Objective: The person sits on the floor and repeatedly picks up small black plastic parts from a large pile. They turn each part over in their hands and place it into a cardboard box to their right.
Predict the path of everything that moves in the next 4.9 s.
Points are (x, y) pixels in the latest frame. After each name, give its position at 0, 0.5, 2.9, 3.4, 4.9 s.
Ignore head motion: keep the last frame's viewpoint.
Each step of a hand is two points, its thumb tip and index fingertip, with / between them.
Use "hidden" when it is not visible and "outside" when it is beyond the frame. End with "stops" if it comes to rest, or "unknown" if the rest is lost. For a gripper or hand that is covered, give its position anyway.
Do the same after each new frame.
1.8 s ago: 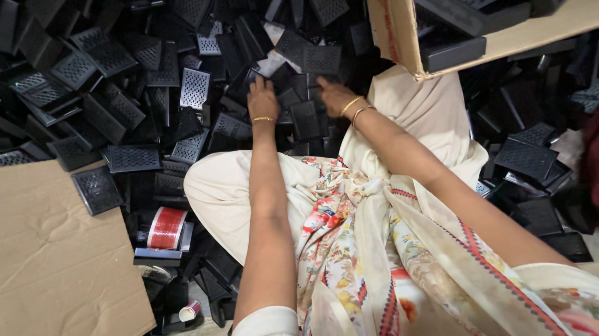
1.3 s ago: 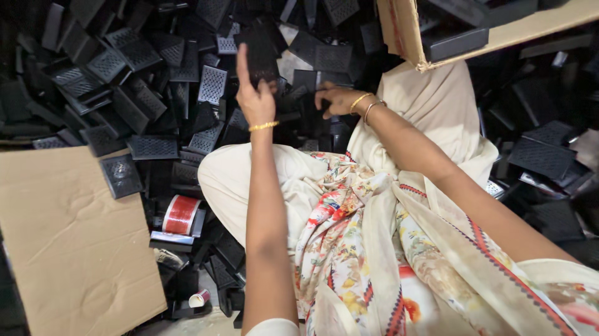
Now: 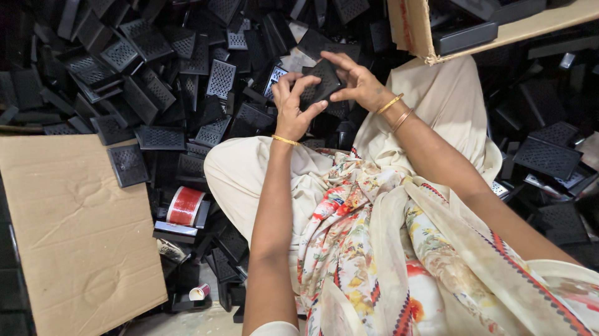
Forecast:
black plastic case: hidden hidden (302, 101) (271, 87) (258, 79)
left hand: (325, 106)/(316, 82) (321, 109)/(314, 84) (316, 107)/(305, 94) (259, 78)/(241, 67) (272, 76)/(241, 61)

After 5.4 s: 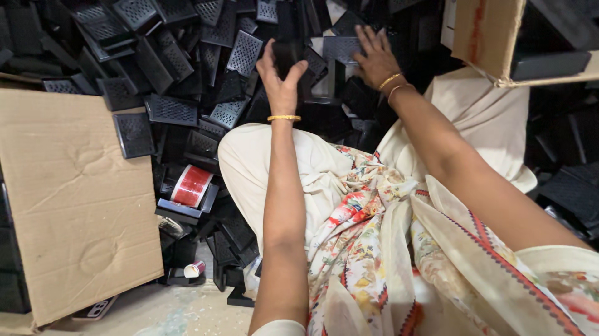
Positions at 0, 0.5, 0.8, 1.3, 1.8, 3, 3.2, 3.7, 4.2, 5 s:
black plastic case: (287, 56) (288, 60) (287, 65) (289, 65) (326, 70) (343, 75) (349, 72) (349, 59) hidden hidden
black perforated plastic panel: (342, 49) (348, 43) (346, 37) (348, 34) (356, 28) stops
left hand: (304, 61)/(272, 38) (306, 66)/(272, 41) (307, 68)/(271, 42) (307, 72)/(273, 45) (333, 86)/(321, 48) (347, 94)/(343, 61) (352, 94)/(347, 59) (332, 73)/(323, 56) (290, 55)/(285, 48) (277, 51)/(272, 46)
right hand: (344, 70)/(341, 41) (345, 72)/(354, 41) (340, 60)/(357, 39) (341, 55)/(359, 20) (345, 87)/(353, 29) (358, 78)/(366, 29) (370, 59)/(374, 26) (366, 55)/(362, 39) unknown

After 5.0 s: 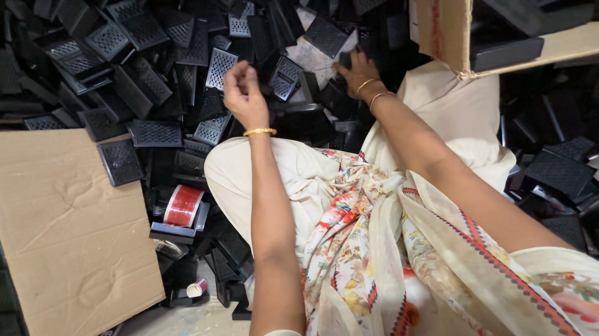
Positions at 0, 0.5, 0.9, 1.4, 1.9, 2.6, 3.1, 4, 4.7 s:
black perforated plastic cover: (285, 78) (285, 78) (270, 69) (250, 51) (232, 83) (259, 74) (326, 71) (336, 89) (354, 76)
black plastic case half: hidden hidden hidden hidden hidden (349, 53) (342, 54) (343, 70) (351, 68)
left hand: (252, 64)/(247, 60) (276, 81)/(262, 57) (284, 82)/(274, 76) (235, 55)/(219, 39) (241, 88)/(204, 58) (272, 67)/(252, 44) (325, 72)/(325, 52) (337, 98)/(332, 68) (333, 89)/(327, 64)
right hand: (346, 87)/(323, 56) (348, 89)/(327, 64) (342, 80)/(326, 59) (346, 95)/(325, 65) (349, 90)/(332, 60) (328, 67)/(353, 17) (333, 64)/(345, 29) (352, 70)/(342, 32) (362, 51)/(350, 37)

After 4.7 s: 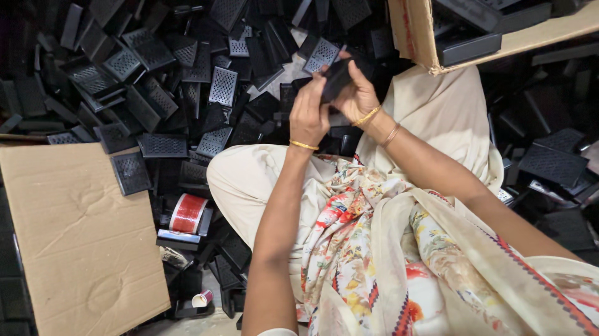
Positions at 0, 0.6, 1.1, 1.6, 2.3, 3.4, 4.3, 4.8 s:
black perforated plastic cover: (337, 79) (354, 62) hidden hidden hidden hidden hidden hidden
black plastic case half: (343, 81) (363, 69) hidden hidden hidden hidden hidden hidden
shiny black perforated plastic cover: (223, 87) (223, 87) (223, 87) (227, 83) (300, 93) (306, 93) (316, 86) (311, 86)
black plastic case half: hidden (307, 95) (307, 95) (310, 97) (313, 95) (318, 92) (324, 91) (316, 94)
left hand: (328, 101)/(320, 78) (278, 90)/(260, 74) (214, 83)/(203, 76) (240, 100)/(218, 74) (302, 123)/(297, 87) (306, 126)/(300, 93) (317, 118)/(304, 85) (300, 102)/(288, 85)
right hand: (353, 65)/(341, 53) (391, 70)/(396, 58) (379, 59)/(383, 44) (301, 112)/(316, 90) (319, 105)/(310, 59) (319, 114)/(312, 57) (335, 77)/(323, 57) (323, 92)/(327, 75)

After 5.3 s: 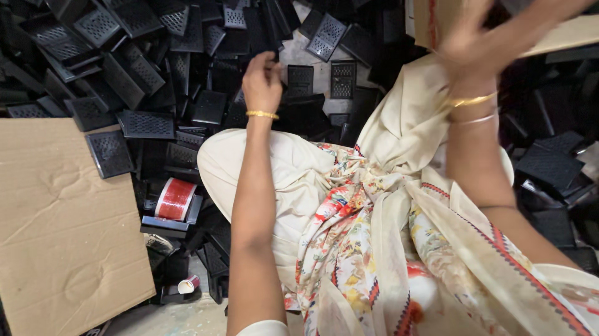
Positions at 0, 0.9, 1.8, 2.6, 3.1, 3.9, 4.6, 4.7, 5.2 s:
black plastic case half: hidden (326, 63) (337, 75) (334, 69) (327, 74) (328, 73) (328, 77) (327, 77) (323, 64)
left hand: (276, 65)/(271, 54) (264, 67)/(253, 57) (247, 48)/(233, 24) (325, 83)/(311, 75) (320, 101)/(316, 72) (317, 104)/(315, 75) (312, 109)/(314, 79) (312, 108)/(314, 80) (311, 79)/(304, 58)

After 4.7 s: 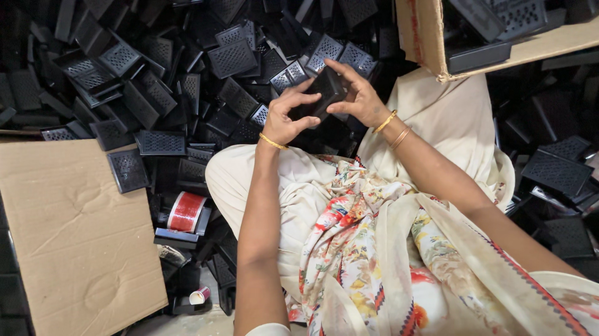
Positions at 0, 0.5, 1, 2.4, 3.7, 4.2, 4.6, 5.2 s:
black plastic case half: (329, 92) (325, 81) (528, 3) hidden hidden hidden hidden hidden
black perforated plastic cover: (319, 94) (322, 77) (527, 11) hidden hidden hidden hidden hidden
black perforated plastic cover: hidden hidden hidden (296, 53) (310, 95) (310, 96) (311, 99) (321, 84)
left hand: (316, 123)/(317, 96) (313, 95)/(306, 76) (239, 68)/(225, 58) (283, 69)/(282, 58) (312, 120)/(314, 89) (311, 119)/(313, 89) (310, 122)/(312, 91) (326, 106)/(318, 78)
right hand: (329, 113)/(326, 62) (342, 82)/(335, 63) (490, 8)/outside (329, 97)/(334, 78) (329, 108)/(330, 66) (330, 107)/(329, 59) (330, 107)/(327, 61) (348, 72)/(340, 52)

